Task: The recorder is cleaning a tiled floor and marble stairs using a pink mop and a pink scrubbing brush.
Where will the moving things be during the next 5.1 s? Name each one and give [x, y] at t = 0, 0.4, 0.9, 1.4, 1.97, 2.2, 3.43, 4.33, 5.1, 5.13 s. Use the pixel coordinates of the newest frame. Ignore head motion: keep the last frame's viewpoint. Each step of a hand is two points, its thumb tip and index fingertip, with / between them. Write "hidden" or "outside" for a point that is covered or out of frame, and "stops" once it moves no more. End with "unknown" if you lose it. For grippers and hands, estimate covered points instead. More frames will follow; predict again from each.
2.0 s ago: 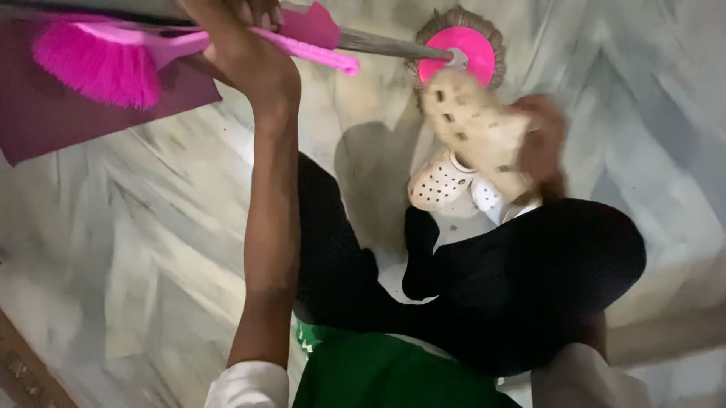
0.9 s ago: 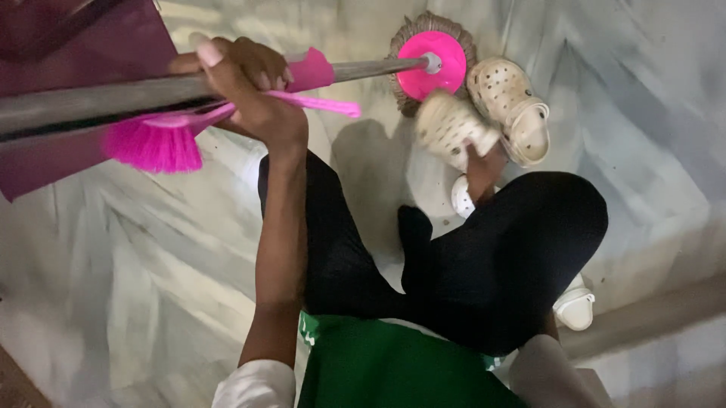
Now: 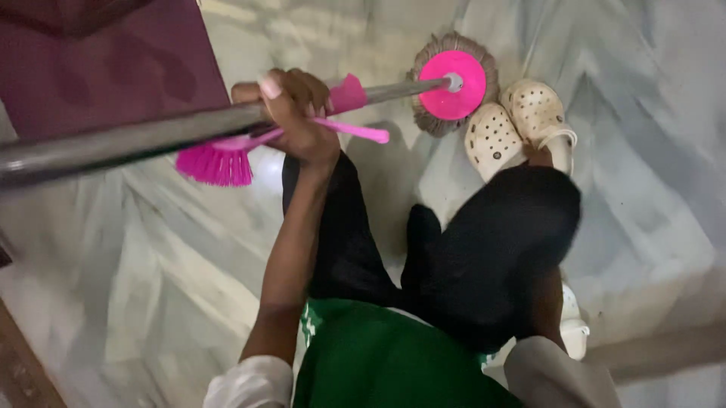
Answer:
pink spin mop: [344, 96] [375, 100] [383, 80] [368, 100] [360, 111] [364, 111] [409, 37] hidden [391, 24] [393, 28]
pink scrubbing brush: [263, 138] [311, 147] [278, 129] [273, 152] [272, 169] [275, 168] [305, 43] hidden [281, 4] [282, 15]
beige clog: [542, 122] [583, 76] outside outside outside stops
beige clog: [496, 142] [526, 91] [533, 22] [479, 2] outside outside outside stops
white clog: [482, 218] [482, 218] [482, 218] [482, 218] [482, 218] [482, 218] [482, 218] [529, 337] [548, 273] [550, 262]
white clog: [573, 323] [573, 323] [573, 323] [573, 323] [573, 323] [573, 323] [573, 323] [573, 323] [590, 264] [593, 251]
left hand: [273, 86]/[276, 94] [301, 103]/[312, 109] [300, 62]/[301, 89] [279, 96]/[292, 125] [271, 117]/[286, 139] [275, 118]/[293, 142] outside/[332, 7] unknown
right hand: [526, 179]/[534, 172] [568, 71]/[566, 61] [571, 1]/outside [515, 49]/[558, 36] [485, 38]/[500, 13] [474, 58]/[472, 33] [461, 227]/[482, 218] [493, 321]/[501, 336] [543, 286]/[551, 272] [552, 271]/[559, 259]

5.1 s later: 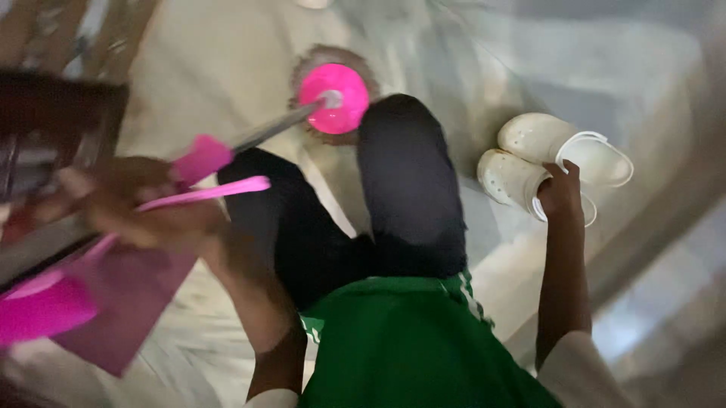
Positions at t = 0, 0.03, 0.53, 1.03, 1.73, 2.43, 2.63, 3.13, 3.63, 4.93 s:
pink spin mop: [202, 161] [204, 165] [232, 233] [231, 253] [248, 285] outside [302, 383] [427, 102] outside outside
pink scrubbing brush: [102, 244] [109, 252] [219, 327] [219, 338] [220, 331] outside outside outside [575, 140] [629, 250]
white clog: [528, 187] [523, 178] outside outside [230, 1] stops
white clog: [564, 148] [557, 137] [307, 37] [265, 47] [218, 59] stops
left hand: [82, 197]/[126, 185] [89, 200]/[124, 193] [204, 285]/[211, 288] [201, 305]/[214, 305] [212, 304]/[215, 271] outside outside outside [696, 115]/[638, 91] outside/[685, 177]
right hand: [546, 183]/[545, 166] [543, 166]/[543, 150] outside unknown

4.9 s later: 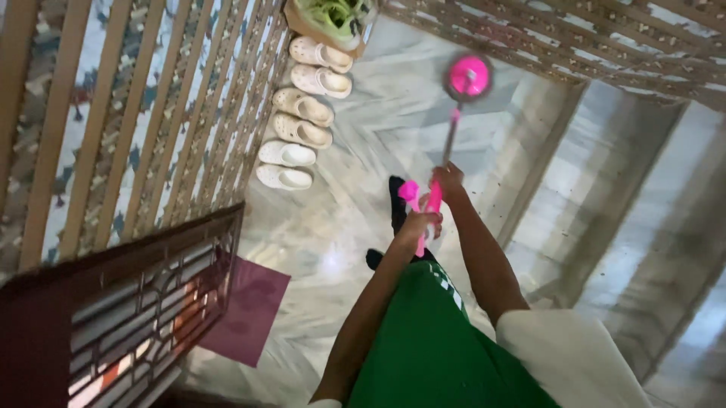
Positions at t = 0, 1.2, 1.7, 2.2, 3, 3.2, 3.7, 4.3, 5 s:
pink spin mop: [449, 145] [553, 171] [476, 172] [383, 221] [531, 219] [520, 223] [427, 252] [361, 325] [415, 303]
pink scrubbing brush: [415, 212] [520, 235] [442, 230] [396, 293] [504, 278] [492, 276] [432, 326] [412, 378] [441, 352]
left hand: [438, 214]/[430, 191] [541, 241]/[534, 232] [465, 239]/[460, 227] [410, 280]/[414, 276] [523, 282]/[521, 278] [512, 279]/[510, 276] [445, 319]/[441, 306] [412, 365]/[418, 358] [449, 347]/[452, 343]
right hand: [432, 161]/[434, 160] [536, 190]/[538, 186] [459, 190]/[461, 192] [385, 241]/[390, 222] [513, 236]/[514, 235] [504, 237]/[507, 235] [424, 271]/[425, 259] [378, 337]/[373, 312] [422, 307]/[426, 303]

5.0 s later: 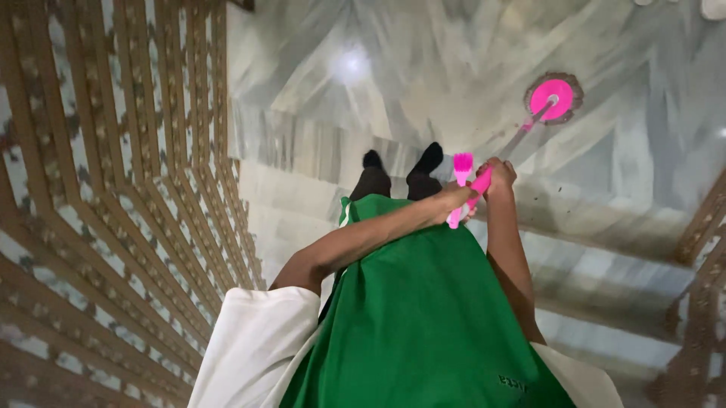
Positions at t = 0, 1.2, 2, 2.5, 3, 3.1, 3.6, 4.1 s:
pink spin mop: [510, 145] [359, 155] [554, 194] [572, 247] [509, 228] [500, 216] [474, 183] [396, 150]
pink scrubbing brush: [461, 186] [339, 233] [504, 248] [505, 263] [436, 221] [425, 206] [391, 195] [323, 233]
left hand: [475, 192]/[476, 195] [363, 237]/[366, 222] [511, 272]/[516, 266] [523, 286]/[530, 274] [445, 243]/[453, 239] [433, 229]/[441, 225] [406, 211]/[411, 207] [346, 222]/[345, 222]
right hand: [487, 157]/[495, 160] [354, 173]/[359, 170] [526, 195]/[526, 196] [547, 240]/[544, 245] [490, 219]/[484, 225] [479, 207]/[475, 212] [457, 176]/[458, 179] [377, 162]/[382, 153]

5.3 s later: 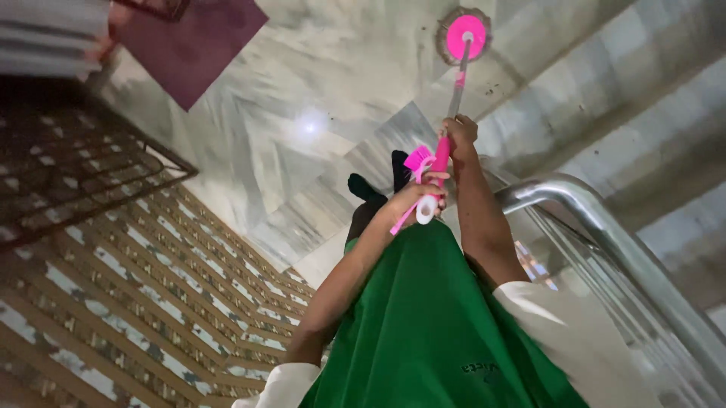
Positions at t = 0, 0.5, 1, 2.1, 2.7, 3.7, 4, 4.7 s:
pink spin mop: [455, 104] [459, 128] [382, 150] [317, 200] [415, 175] [343, 214] [313, 237] [328, 253]
pink scrubbing brush: [413, 184] [385, 187] [317, 225] [325, 300] [383, 269] [319, 320] [320, 351] [360, 375]
left hand: [441, 192]/[447, 176] [411, 187]/[415, 175] [339, 222]/[338, 213] [337, 284]/[334, 281] [402, 263]/[401, 255] [332, 309]/[330, 305] [325, 333]/[321, 332] [359, 358]/[354, 352]
right hand: [444, 120]/[447, 115] [446, 131]/[446, 134] [378, 156]/[379, 160] [331, 191]/[333, 197] [415, 168]/[413, 169] [350, 206]/[355, 209] [326, 227]/[332, 225] [343, 240]/[342, 220]

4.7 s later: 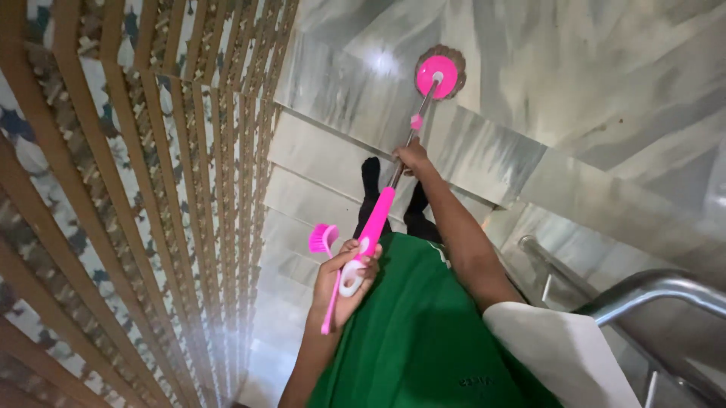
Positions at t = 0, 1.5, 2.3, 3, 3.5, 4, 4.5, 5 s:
pink spin mop: [410, 141] [394, 103] [378, 210] [399, 101] [401, 180] [475, 197] [601, 180] [563, 204]
pink scrubbing brush: [332, 266] [333, 260] [230, 245] [318, 257] [267, 247] [315, 251] [492, 205] [481, 193]
left hand: [354, 251]/[355, 242] [351, 239]/[371, 255] [253, 225]/[268, 257] [340, 236]/[350, 248] [288, 223]/[309, 237] [348, 241]/[361, 258] [522, 202]/[511, 229] [513, 189]/[503, 221]
right hand: [396, 151]/[412, 139] [399, 112]/[403, 105] [388, 197]/[392, 195] [399, 110]/[403, 106] [390, 169]/[393, 167] [442, 186]/[448, 186] [568, 174]/[568, 177] [528, 197]/[521, 203]

